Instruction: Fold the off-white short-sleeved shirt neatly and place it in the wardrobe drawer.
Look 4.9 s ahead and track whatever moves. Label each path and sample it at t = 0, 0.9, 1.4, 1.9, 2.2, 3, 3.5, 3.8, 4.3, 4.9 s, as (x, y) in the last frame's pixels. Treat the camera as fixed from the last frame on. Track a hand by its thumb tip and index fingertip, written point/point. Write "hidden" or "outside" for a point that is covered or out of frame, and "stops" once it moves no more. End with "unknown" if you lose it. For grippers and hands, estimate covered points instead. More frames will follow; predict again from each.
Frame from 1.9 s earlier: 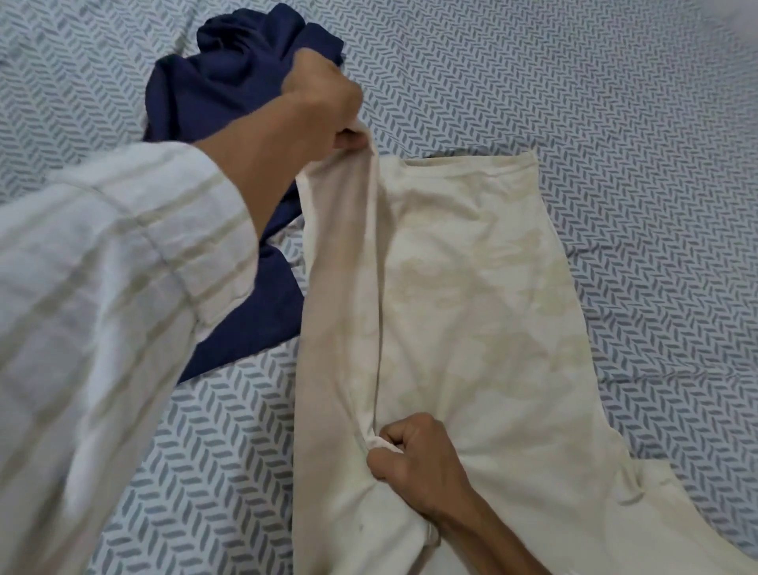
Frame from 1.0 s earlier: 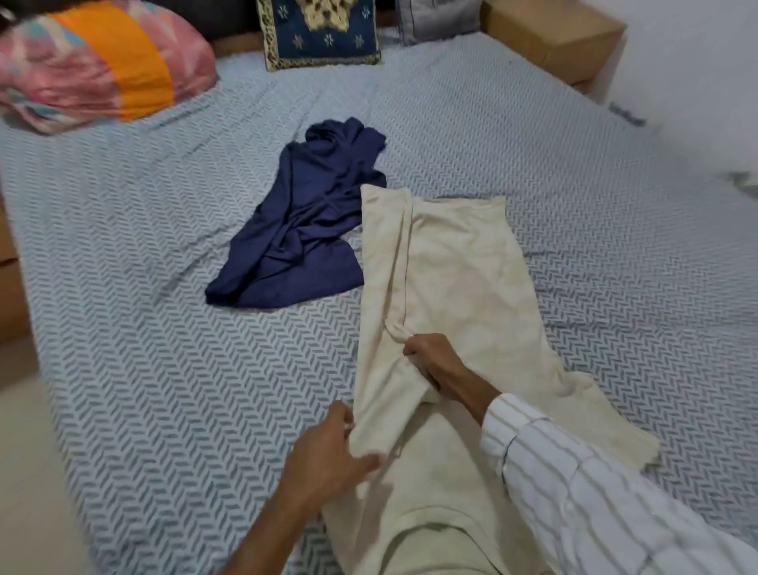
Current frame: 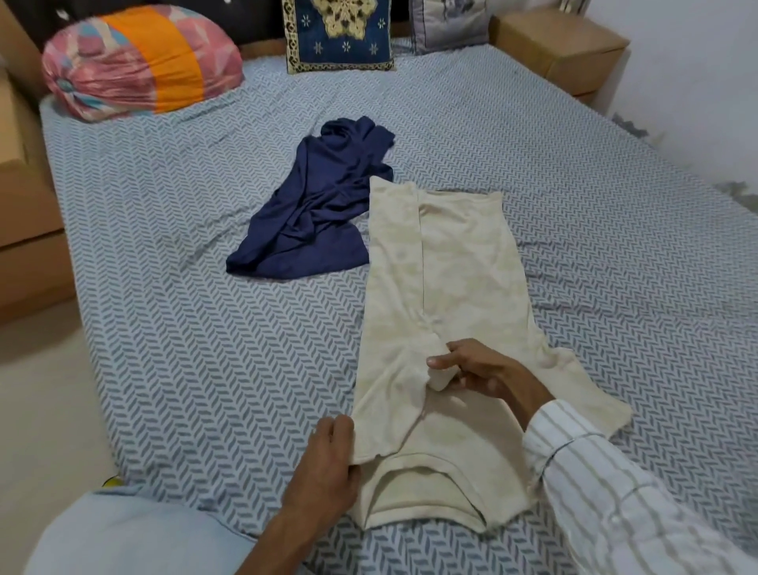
left hand: (350, 468)/(356, 438) (341, 553)/(364, 500) (426, 338)/(421, 336) (430, 337)/(412, 336) (434, 338)/(412, 336) (435, 335)/(412, 335) (434, 335)/(411, 334) (433, 334)/(410, 335) (448, 346)/(436, 339) (463, 444)/(459, 409)
right hand: (426, 369)/(428, 366) (461, 385)/(461, 365) (434, 324)/(434, 322) (404, 215)/(413, 217) (414, 198)/(413, 197) (369, 188)/(371, 188) (381, 169)/(384, 165) (484, 277)/(484, 271) (531, 344)/(542, 335) (528, 314)/(536, 324)

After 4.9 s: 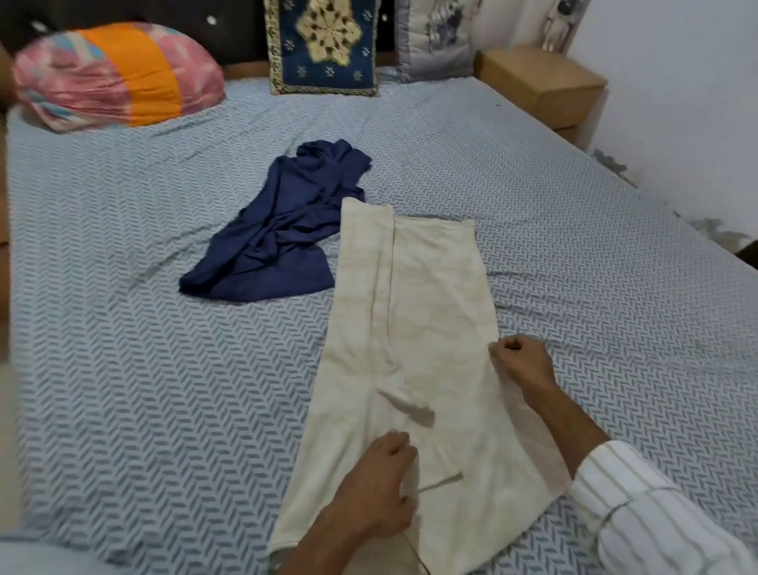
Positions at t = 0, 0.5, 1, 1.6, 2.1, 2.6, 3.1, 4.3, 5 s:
off-white short-sleeved shirt: (412, 368) (380, 355) (392, 340) (389, 322) (389, 328) (385, 332) (386, 328) (386, 341) (387, 366)
left hand: (413, 492)/(413, 450) (364, 413)/(374, 398) (407, 345)/(389, 367) (397, 354)/(383, 356) (395, 357)/(387, 361) (386, 359)/(376, 360) (388, 356)/(375, 355) (383, 362)/(375, 360) (374, 398)/(378, 381)
right hand: (492, 349)/(500, 359) (390, 365)/(390, 364) (420, 343)/(414, 335) (425, 216)/(432, 226) (422, 204)/(422, 208) (391, 208)/(385, 214) (395, 231)/(401, 215) (408, 281)/(411, 275) (448, 356)/(441, 352)

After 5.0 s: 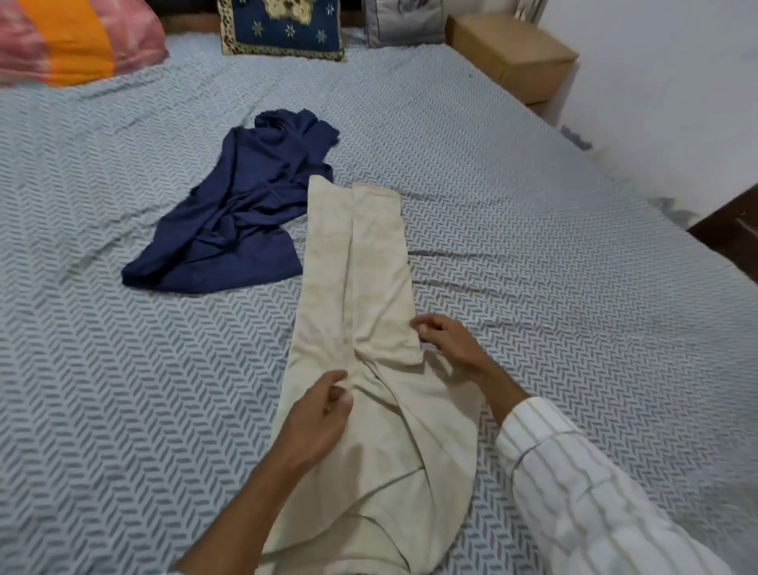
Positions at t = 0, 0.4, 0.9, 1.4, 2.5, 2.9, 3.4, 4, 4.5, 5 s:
off-white short-sleeved shirt: (361, 356) (364, 358) (353, 372) (354, 373) (354, 361) (353, 358) (353, 359) (354, 374) (352, 334) (352, 319)
left hand: (349, 392)/(352, 374) (340, 451)/(350, 439) (329, 454)/(329, 458) (310, 486)/(313, 475) (352, 389)/(337, 390) (332, 389)/(330, 382) (334, 449)/(313, 420) (316, 465)/(300, 443) (312, 240)/(305, 236) (341, 191)/(328, 187)
right hand: (423, 343)/(416, 339) (435, 356)/(445, 362) (354, 432)/(341, 430) (433, 522)/(412, 477) (400, 407)/(413, 405) (399, 408)/(413, 405) (397, 409)/(411, 404) (395, 327)/(394, 318) (400, 260)/(409, 263) (402, 259)/(408, 260)

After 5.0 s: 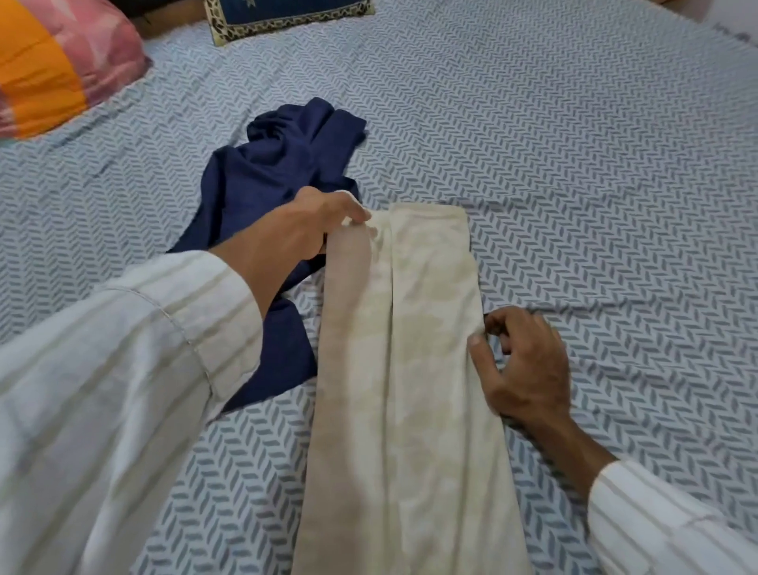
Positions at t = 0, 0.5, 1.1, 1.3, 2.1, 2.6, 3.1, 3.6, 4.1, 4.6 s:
off-white short-sleeved shirt: (403, 433) (401, 411) (403, 437) (411, 478) (421, 503) (416, 508) (415, 512) (419, 526) (418, 512) (421, 515)
left hand: (368, 222)/(349, 217) (386, 220)/(372, 207) (415, 218)/(405, 205) (409, 317)/(412, 300) (415, 477)/(396, 416) (335, 423)/(303, 453) (339, 442)/(313, 446) (307, 437)/(292, 465) (306, 373)/(305, 389) (344, 332)/(330, 326)
right hand: (478, 334)/(488, 332) (478, 332)/(488, 328) (512, 319)/(503, 310) (522, 313)/(507, 306) (475, 401)/(492, 401) (497, 404)/(492, 405) (486, 416)/(486, 402) (492, 431)/(495, 392) (478, 339)/(496, 338) (476, 328)/(503, 342)

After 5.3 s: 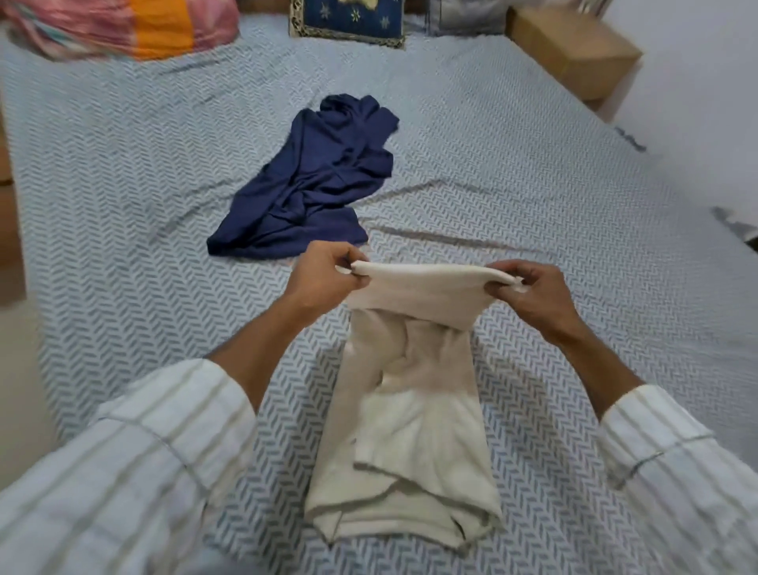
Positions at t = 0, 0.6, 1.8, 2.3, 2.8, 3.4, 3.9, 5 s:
off-white short-sleeved shirt: (409, 397) (413, 448) (405, 434) (405, 433) (395, 434) (186, 267) (232, 368) (253, 418)
left hand: (366, 282)/(369, 272) (318, 490)/(338, 484) (373, 338)/(348, 340) (381, 384)/(332, 365) (352, 425)/(350, 392) (110, 350)/(106, 303) (194, 440)/(193, 408) (194, 498)/(179, 500)
right hand: (487, 291)/(485, 272) (488, 514)/(484, 502) (456, 360)/(463, 373) (451, 371)/(478, 369) (431, 419)/(426, 397) (273, 289)/(252, 253) (305, 385)/(290, 358) (352, 423)/(361, 429)

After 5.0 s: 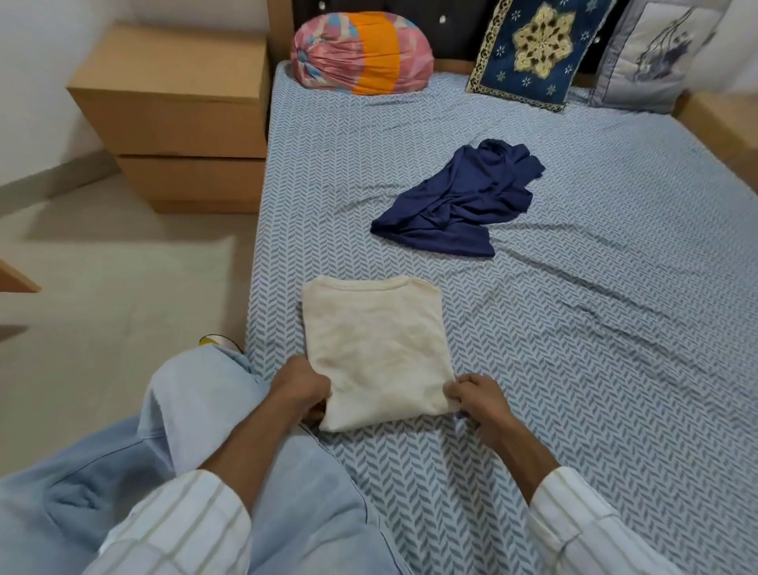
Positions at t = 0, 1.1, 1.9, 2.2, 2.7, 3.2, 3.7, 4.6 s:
off-white short-sleeved shirt: (377, 352) (382, 358) (383, 357) (383, 356) (381, 346) (332, 303) outside outside
left hand: (324, 390)/(314, 386) (313, 309)/(300, 305) (338, 317)/(317, 331) (343, 321)/(325, 331) (345, 332)/(338, 308) (268, 312)/(276, 290) outside outside
right hand: (448, 389)/(454, 397) (431, 308)/(441, 298) (412, 308)/(425, 317) (407, 323)/(421, 319) (414, 328)/(409, 317) (377, 284)/(368, 248) outside outside

